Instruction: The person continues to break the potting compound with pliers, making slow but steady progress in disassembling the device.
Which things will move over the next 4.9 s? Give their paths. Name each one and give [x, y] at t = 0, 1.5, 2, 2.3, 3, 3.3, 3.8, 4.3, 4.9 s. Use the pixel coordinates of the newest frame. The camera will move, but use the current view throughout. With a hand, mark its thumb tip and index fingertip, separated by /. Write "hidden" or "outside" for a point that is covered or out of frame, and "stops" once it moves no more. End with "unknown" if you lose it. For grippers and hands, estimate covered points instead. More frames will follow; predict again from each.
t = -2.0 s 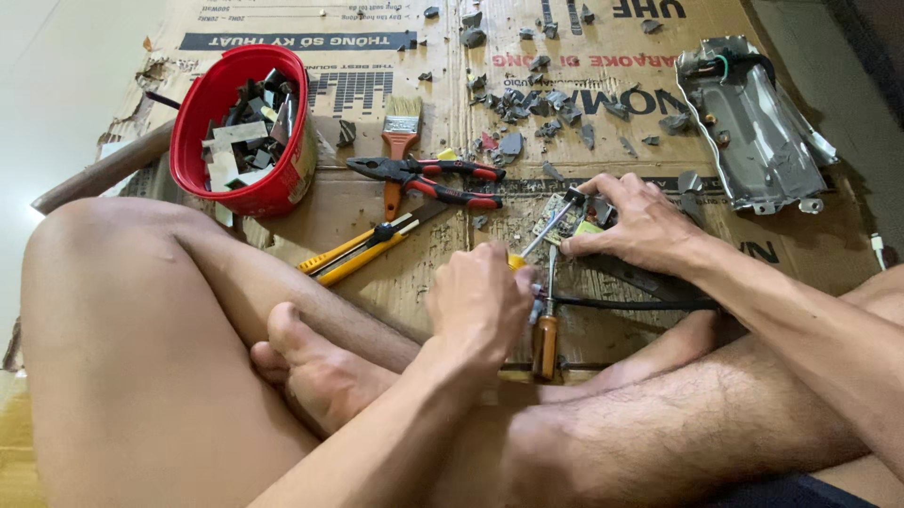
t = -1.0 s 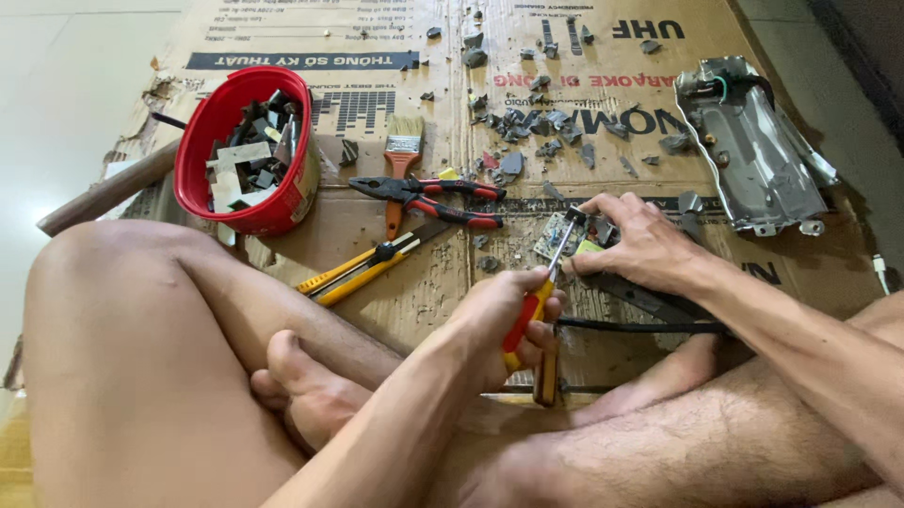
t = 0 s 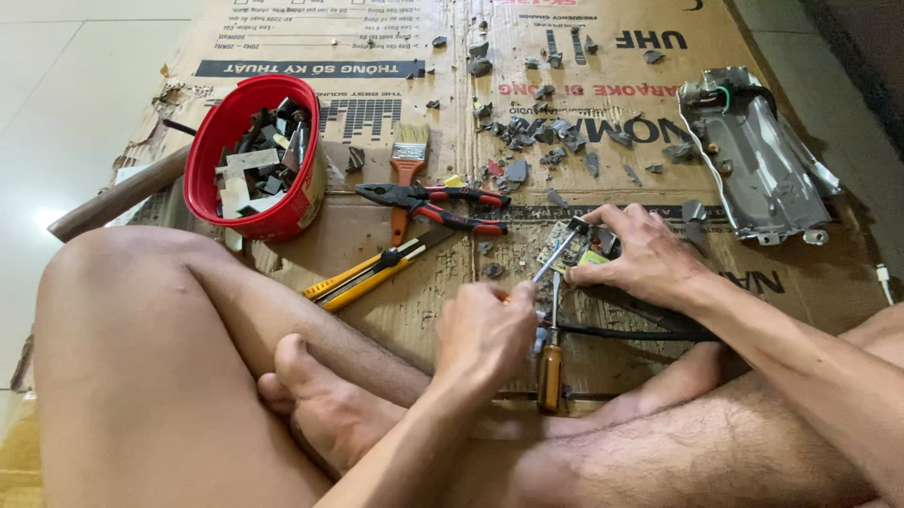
yellow and red screwdriver: [535, 281] [530, 293] [529, 294] [527, 296] [541, 290] [543, 299] [534, 298] stops
left hand: [539, 296]/[535, 336] [540, 306]/[516, 315] [548, 305]/[529, 332] [525, 322]/[501, 305] [531, 297]/[537, 334] [547, 307]/[546, 337] [557, 312]/[537, 320] [535, 324]/[512, 311] [548, 314]/[531, 310]

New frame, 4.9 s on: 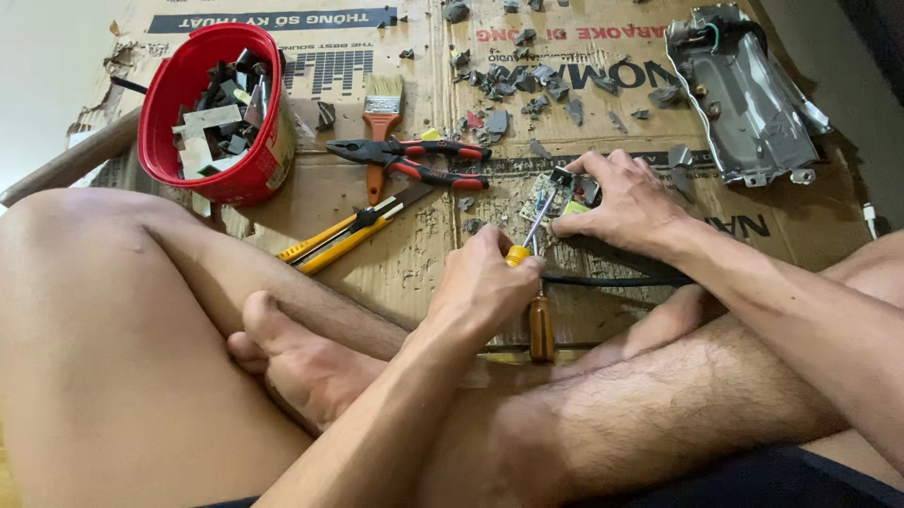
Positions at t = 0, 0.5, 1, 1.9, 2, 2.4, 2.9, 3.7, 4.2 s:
yellow and red screwdriver: [518, 254] [497, 244] [525, 176] [478, 265] [475, 265] [468, 264] [470, 266] [469, 265] [462, 262]
left hand: [530, 264]/[514, 263] [472, 223]/[472, 246] [513, 193]/[520, 203] [537, 190]/[524, 190] [537, 191]/[524, 193] [541, 189]/[524, 191] [540, 187]/[520, 190] [541, 178]/[528, 192] [533, 192]/[534, 200]
right hand: [551, 233]/[572, 174] [547, 242]/[573, 178] [544, 235]/[559, 180] [559, 233]/[561, 178] [560, 231]/[561, 178] [561, 217]/[559, 178] [563, 231]/[561, 181] [566, 228]/[559, 180] [549, 229]/[562, 180]

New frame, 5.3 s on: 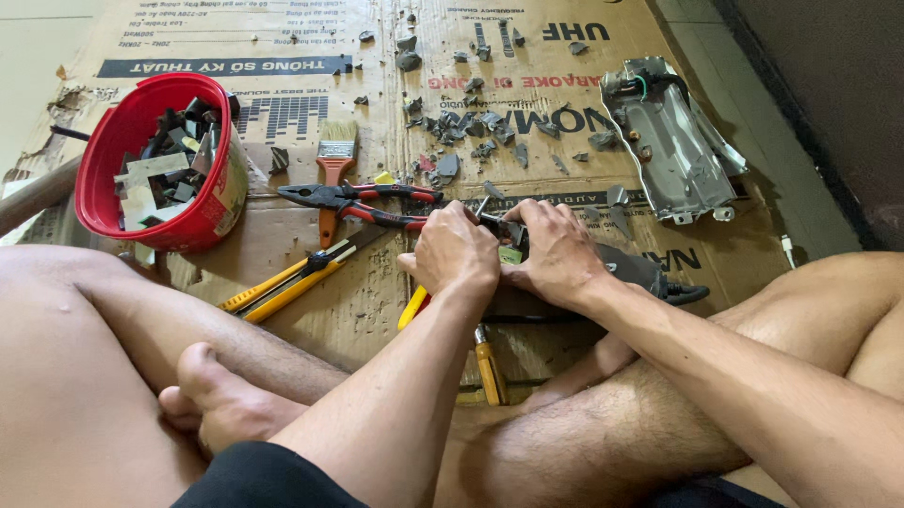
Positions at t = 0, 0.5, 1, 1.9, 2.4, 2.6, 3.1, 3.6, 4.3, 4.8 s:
yellow and red screwdriver: [415, 305] [470, 224] [470, 224] [372, 206] [296, 221] stops
amber-handled screwdriver: [486, 356] [486, 356] [486, 356] [486, 356] [486, 356] [481, 344] [442, 291] [443, 289] [458, 286] hidden
left hand: [470, 234]/[474, 230] [441, 217]/[439, 223] [183, 157]/[175, 152] [368, 231]/[358, 213] [435, 281]/[422, 301] [502, 346]/[450, 343] [433, 300]/[426, 306] [433, 306]/[438, 319] [442, 301]/[458, 289] [463, 325]/[468, 284]
right hand: [491, 270]/[510, 220] [494, 271]/[492, 210] [486, 274]/[489, 248] [511, 283]/[521, 222] [493, 291]/[522, 222] [495, 290]/[522, 222] [482, 292]/[516, 225] [484, 291]/[514, 226] [488, 288]/[513, 227] [501, 283]/[515, 227]

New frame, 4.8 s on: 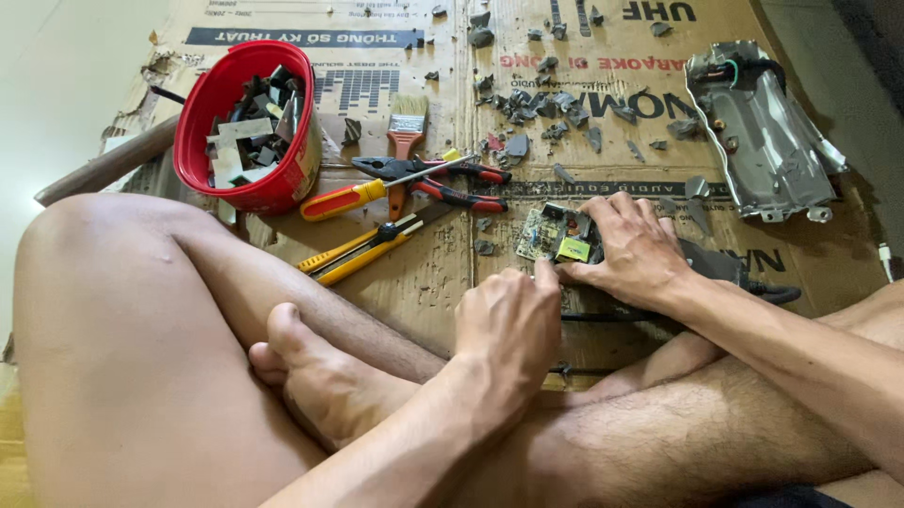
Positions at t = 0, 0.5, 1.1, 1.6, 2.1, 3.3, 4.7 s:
amber-handled screwdriver: hidden hidden [535, 247] [528, 263] [532, 250] [530, 251] [490, 307]
left hand: [530, 306]/[536, 266] [539, 289]/[545, 267] [529, 257]/[533, 256] [511, 297]/[522, 282] [529, 268]/[533, 279] [524, 276]/[530, 276] [479, 217]/[470, 174]
right hand: [566, 269]/[584, 212] [573, 270]/[583, 213] [546, 252]/[582, 214] [543, 266]/[582, 213] [560, 268]/[581, 212] [559, 266]/[579, 209] [543, 248]/[570, 208]

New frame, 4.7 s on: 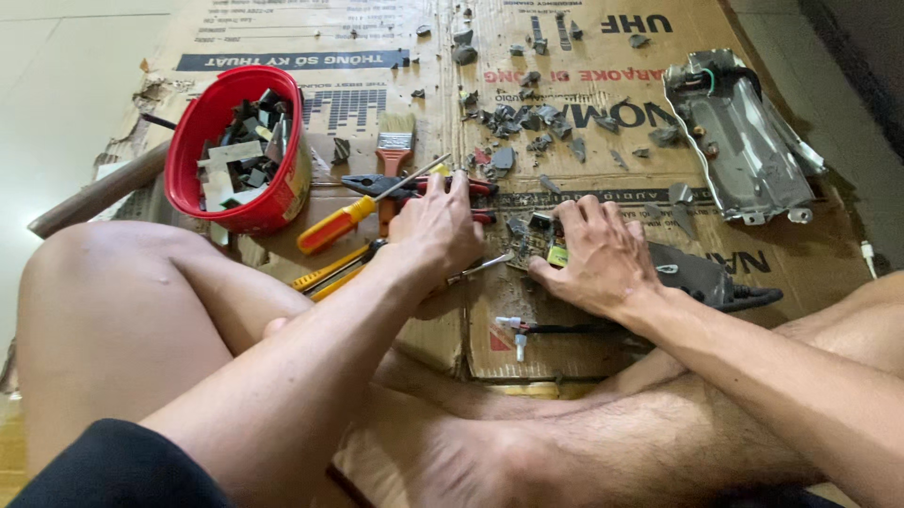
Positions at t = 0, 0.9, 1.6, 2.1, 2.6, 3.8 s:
red and black pliers: [417, 190] [420, 216] [459, 227] [493, 253] [518, 254] [526, 273]
potted circuit board device: [562, 250] [558, 253] [568, 254] [578, 235] [578, 236] [586, 230]
left hand: [470, 230]/[460, 189] [464, 247]/[456, 245] [445, 249]/[426, 239] [475, 269]/[466, 259] [507, 296]/[480, 264] [537, 281]/[544, 298]
right hand: [534, 258]/[559, 218] [542, 260]/[546, 250] [544, 275]/[578, 226] [551, 252]/[589, 213] [559, 250]/[592, 208] [576, 228]/[566, 194]

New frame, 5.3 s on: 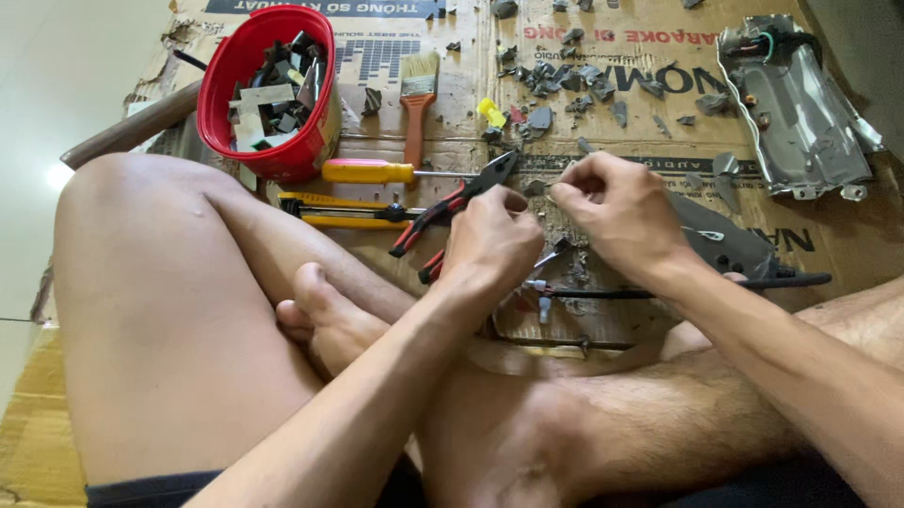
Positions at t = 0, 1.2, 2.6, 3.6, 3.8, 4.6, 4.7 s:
amber-handled screwdriver: [540, 264] [540, 264] [540, 264] [540, 264] [540, 264] [540, 264] [516, 284]
red and black pliers: [460, 200] [460, 200] [460, 200] [480, 193] [476, 191] [397, 120] [397, 120]
potted circuit board device: [685, 233] [685, 233] [685, 233] [609, 202] [616, 215] stops
left hand: [527, 218]/[530, 212] [548, 203]/[557, 219] [532, 215]/[536, 237] [463, 242]/[456, 175] [464, 220]/[446, 187] [533, 259]/[517, 262] [531, 271]/[515, 269]
right hand: [555, 188]/[561, 184] [561, 210]/[556, 200] [561, 217]/[551, 237] [604, 252]/[628, 180] [615, 263]/[622, 186] [590, 236]/[620, 173] [593, 243]/[622, 174]

